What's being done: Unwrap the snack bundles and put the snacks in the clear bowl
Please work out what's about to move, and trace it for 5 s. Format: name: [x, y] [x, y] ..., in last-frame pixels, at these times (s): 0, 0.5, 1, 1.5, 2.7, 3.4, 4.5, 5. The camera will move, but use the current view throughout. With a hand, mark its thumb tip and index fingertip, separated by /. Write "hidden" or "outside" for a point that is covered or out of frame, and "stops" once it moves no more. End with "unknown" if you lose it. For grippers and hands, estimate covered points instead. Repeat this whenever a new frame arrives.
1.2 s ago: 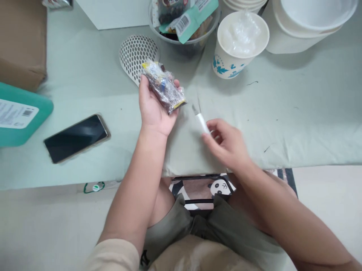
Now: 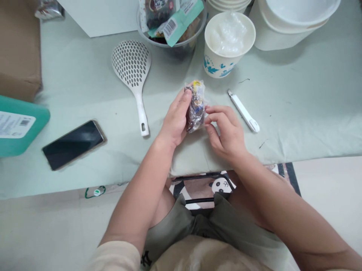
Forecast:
brown and yellow snack packets: [195, 106] [199, 109] [194, 103] [168, 95] [206, 126] [211, 130] [195, 106] [206, 112]
clear plastic wrap: [196, 105] [200, 110] [194, 104] [175, 103] [203, 130] [206, 135] [196, 106] [209, 111]
left hand: [190, 88]/[198, 79] [193, 92]/[198, 80] [184, 86]/[195, 87] [150, 80]/[166, 75] [211, 142]/[215, 120] [215, 147]/[219, 126] [193, 89]/[191, 86] [213, 107]/[210, 97]
right hand: [207, 123]/[202, 123] [208, 123]/[203, 117] [205, 125]/[204, 125] [197, 137]/[196, 142] [236, 93]/[237, 99] [228, 99]/[225, 111] [220, 110]/[225, 118] [209, 120]/[214, 125]

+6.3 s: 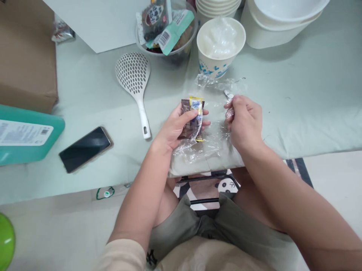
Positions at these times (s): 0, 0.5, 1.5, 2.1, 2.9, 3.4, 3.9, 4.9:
brown and yellow snack packets: [193, 118] [189, 115] [208, 112] [211, 112] [206, 115] [200, 120] [208, 111] [219, 104]
clear plastic wrap: [210, 124] [209, 111] [207, 117] [207, 114] [208, 111] [204, 111] [190, 108] [189, 102]
left hand: [203, 108]/[198, 106] [195, 104]/[195, 103] [208, 108]/[193, 93] [191, 107]/[189, 111] [198, 113]/[195, 109] [192, 107]/[191, 115] [165, 96]/[166, 106] [180, 102]/[178, 107]

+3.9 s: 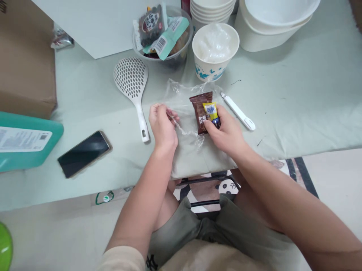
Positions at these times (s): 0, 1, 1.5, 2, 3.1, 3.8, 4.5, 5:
brown and yellow snack packets: [205, 113] [216, 106] [230, 102] outside [158, 18] stops
clear plastic wrap: [188, 111] [187, 105] [187, 109] [177, 103] [177, 105] [169, 109] [166, 103] [188, 113]
left hand: [163, 99]/[163, 110] [177, 105]/[176, 111] [171, 105]/[169, 112] [164, 100]/[160, 108] [166, 99]/[162, 107] [156, 96]/[154, 102] [143, 97]/[144, 105] [161, 94]/[162, 105]
right hand: [205, 122]/[202, 112] [213, 109]/[216, 102] [228, 100]/[226, 101] outside outside/[176, 8] [163, 44]/[171, 61] [189, 116]/[201, 106] [213, 111]/[217, 116]

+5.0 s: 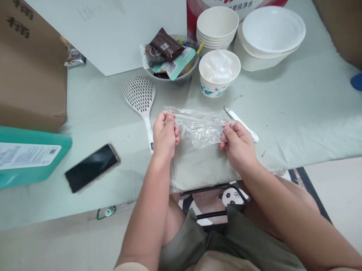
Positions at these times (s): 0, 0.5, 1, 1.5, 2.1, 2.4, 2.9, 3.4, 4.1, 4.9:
clear plastic wrap: [198, 127] [207, 120] [205, 114] [213, 125] [207, 168] [204, 155] [199, 132] [202, 128] [205, 132] [203, 133]
left hand: [173, 110]/[173, 120] [204, 122]/[198, 123] [186, 118]/[185, 124] [191, 141]/[199, 141] [191, 133]/[204, 138] [187, 133]/[188, 138] [179, 116]/[180, 123] [170, 114]/[174, 117] [180, 128]/[185, 122] [165, 110]/[178, 127]
right hand: [221, 126]/[225, 130] [239, 111]/[240, 120] [248, 107]/[244, 120] [251, 104]/[250, 113] [226, 134]/[214, 135] [233, 126]/[223, 124] [238, 115]/[218, 117] [228, 117]/[222, 122] [231, 126]/[228, 116] [244, 134]/[228, 140]

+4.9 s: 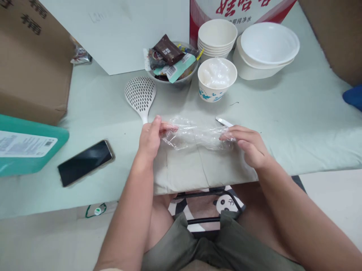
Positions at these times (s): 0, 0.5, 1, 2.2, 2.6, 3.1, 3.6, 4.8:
clear plastic wrap: [197, 135] [197, 128] [198, 126] [202, 130] [202, 131] [199, 131] [204, 132] [203, 148]
left hand: [161, 110]/[173, 128] [172, 117]/[176, 124] [178, 127]/[173, 119] [186, 131]/[170, 105] [187, 129]/[181, 126] [186, 129]/[179, 122] [182, 134]/[180, 125] [202, 133]/[192, 114]
right hand: [236, 139]/[221, 143] [223, 136]/[220, 133] [227, 129]/[221, 129] [223, 128]/[228, 121] [215, 134]/[219, 126] [213, 137]/[215, 132] [222, 134]/[223, 127] [199, 144]/[197, 143]

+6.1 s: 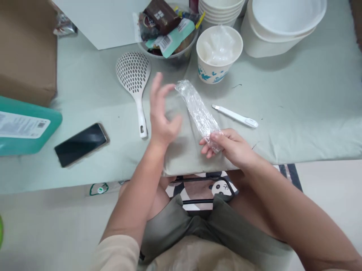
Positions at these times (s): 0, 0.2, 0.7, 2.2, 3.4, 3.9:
clear plastic wrap: [199, 114] [205, 117] [219, 116] [215, 130] [211, 122] [217, 123]
left hand: [188, 116]/[185, 88] [204, 126]/[207, 105] [209, 128]/[208, 118] [200, 132]/[216, 116] [208, 130]/[209, 111] [213, 135]/[219, 126]
right hand: [205, 133]/[199, 146] [207, 139]/[202, 149] [222, 123]/[210, 106] [205, 137]/[203, 146] [209, 136]/[207, 146] [210, 135]/[208, 142]

